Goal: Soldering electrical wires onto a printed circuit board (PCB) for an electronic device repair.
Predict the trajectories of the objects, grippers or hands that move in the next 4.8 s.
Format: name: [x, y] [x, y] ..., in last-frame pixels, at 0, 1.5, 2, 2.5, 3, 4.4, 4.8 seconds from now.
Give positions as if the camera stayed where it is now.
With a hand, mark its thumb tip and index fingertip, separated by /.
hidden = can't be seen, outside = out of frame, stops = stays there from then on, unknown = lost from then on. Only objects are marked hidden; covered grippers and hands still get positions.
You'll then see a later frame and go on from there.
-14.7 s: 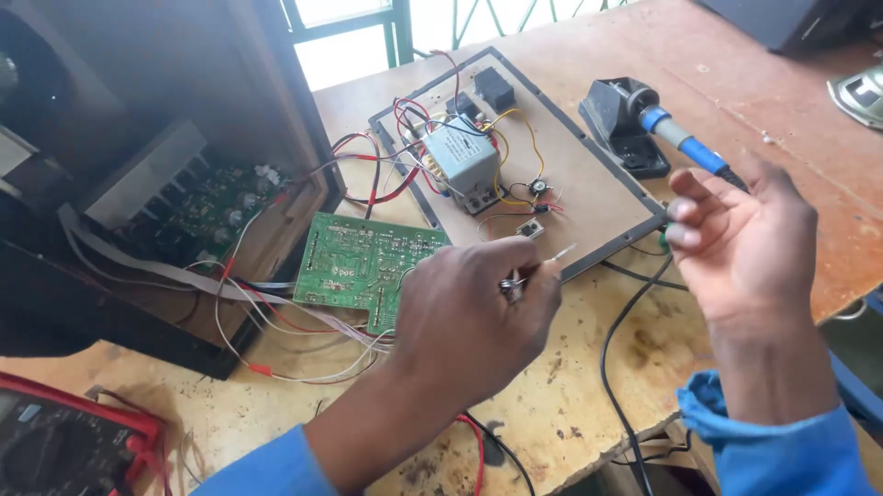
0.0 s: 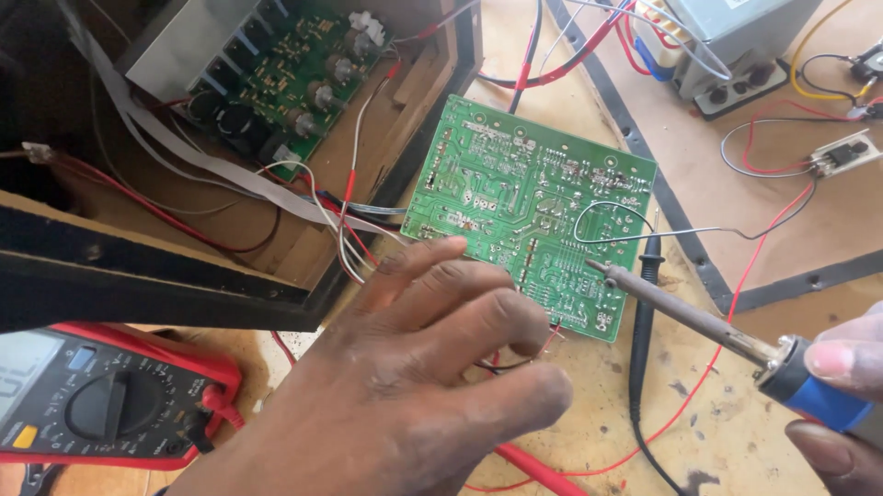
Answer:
blue and grey soldering iron: [807, 380] [649, 298] [627, 287] [614, 306] [632, 301] [791, 192] [801, 174]
green L-shaped circuit board: [535, 214] [535, 214] [535, 214] [535, 214] [535, 214] [537, 194] [540, 191]
bunch of thin white and red wires: [531, 355] [526, 357] [533, 344] [536, 338] [547, 343] [554, 277] [553, 283]
left hand: outside/[531, 414] [484, 403]/[545, 380] [525, 415]/[550, 381] [538, 354]/[534, 322] [544, 351]/[539, 291] [589, 286]/[501, 296] [577, 294]/[512, 304]
right hand: [790, 364]/[855, 417] [561, 412]/[601, 371] [564, 366]/[581, 340] [555, 366]/[578, 370] [565, 363]/[579, 348] [675, 261]/[724, 246] [673, 245]/[650, 209]

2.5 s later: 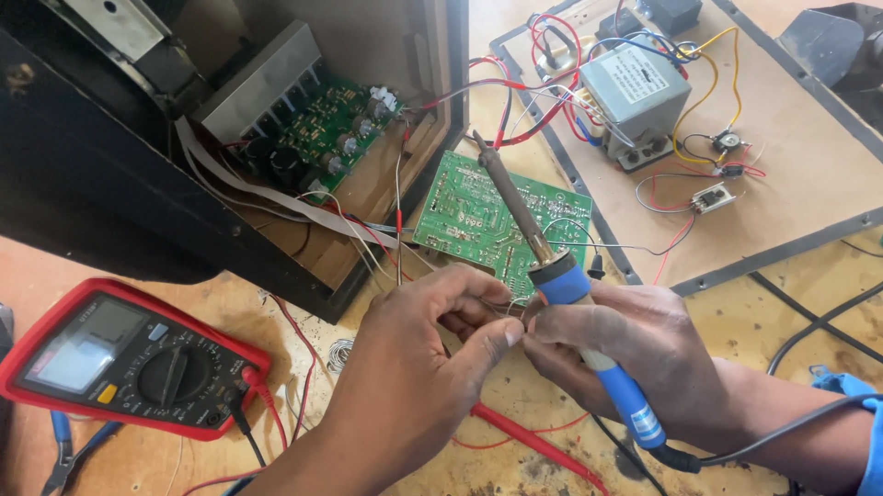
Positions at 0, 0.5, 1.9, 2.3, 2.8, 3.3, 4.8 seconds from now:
blue and grey soldering iron: [566, 289] [577, 285] [669, 214] [680, 206] [688, 201] [691, 196] [664, 200]
green L-shaped circuit board: [502, 223] [502, 223] [513, 214] [514, 214] [514, 214] [513, 215] [521, 219]
grey wire with red tape: [399, 262] [399, 262] [399, 262] [399, 262] [399, 262] [399, 262] [397, 219]
bunch of thin white and red wires: [513, 311] [521, 313] [525, 270] [524, 276] [531, 275] [531, 278] [506, 273]
left hand: [515, 324]/[511, 307] [519, 317]/[515, 281] [549, 279]/[488, 285] [541, 285]/[496, 291] [536, 291]/[497, 286] [541, 288]/[515, 294] [467, 272]/[456, 266]
right hand: [527, 336]/[543, 334] [534, 334]/[543, 318] [606, 262]/[635, 250] [607, 254]/[592, 231] [613, 255]/[595, 232] [615, 251]/[603, 235] [603, 259]/[643, 235]

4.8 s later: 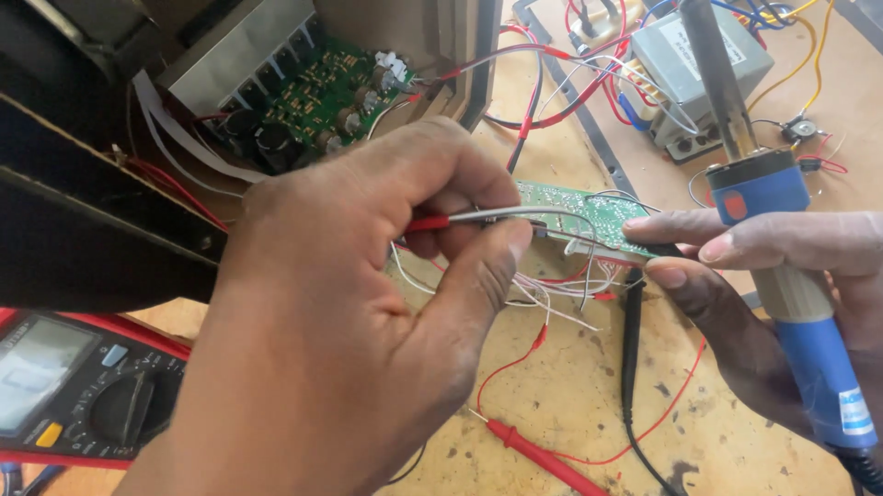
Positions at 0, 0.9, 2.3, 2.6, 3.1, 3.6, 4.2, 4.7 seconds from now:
blue and grey soldering iron: [763, 201] [762, 202] [754, 217] [751, 214] [757, 214] [753, 221] [737, 231] [716, 242]
green L-shaped circuit board: [573, 218] [559, 213] [561, 218] [557, 214] [568, 220] [554, 222] stops
grey wire with red tape: [430, 222] [432, 237] [433, 217] [424, 248] [446, 202] [447, 234] [449, 249] [421, 300]
bunch of thin white and red wires: [563, 289] [563, 289] [584, 293] [588, 296] [566, 304] [566, 304] [566, 304] [581, 328]
left hand: [511, 287]/[497, 278] [549, 225]/[487, 268] [571, 303]/[542, 263] [570, 282]/[523, 251] [531, 251]/[536, 239] [518, 308]/[539, 285] [509, 332]/[522, 335] [536, 391]/[530, 395]
right hand: [672, 270]/[731, 244] [673, 271]/[722, 246] [662, 282]/[657, 261] [664, 292]/[717, 266] [670, 292]/[718, 259] [661, 294]/[701, 265] [644, 310]/[706, 265] [625, 330]/[693, 284]

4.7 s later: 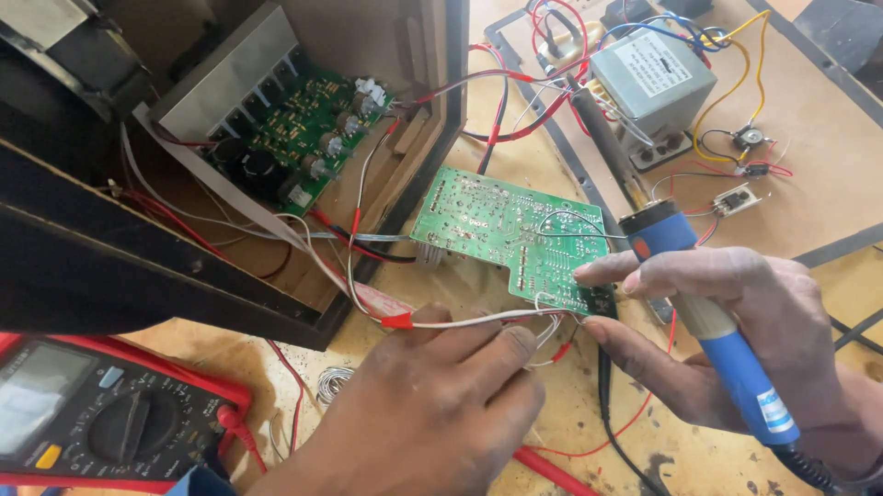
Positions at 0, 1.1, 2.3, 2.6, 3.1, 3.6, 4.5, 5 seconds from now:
blue and grey soldering iron: [665, 245] [697, 241] [717, 223] [713, 223] stops
bunch of thin white and red wires: [549, 331] [525, 311] [523, 300] [531, 297] [529, 299] [521, 300] [531, 290] [532, 291]
left hand: [508, 393]/[502, 397] [536, 311]/[544, 315] [535, 286]/[549, 297] [553, 282]/[566, 297] [551, 281]/[552, 309] [536, 287]/[541, 311] [540, 286]/[529, 320] [554, 287]/[556, 306]
right hand: [590, 331]/[646, 285] [619, 309]/[608, 271] [632, 285]/[618, 254] [629, 286]/[614, 257] [629, 285]/[614, 258] [629, 289]/[614, 261] [627, 287]/[616, 270] [628, 287]/[610, 260]

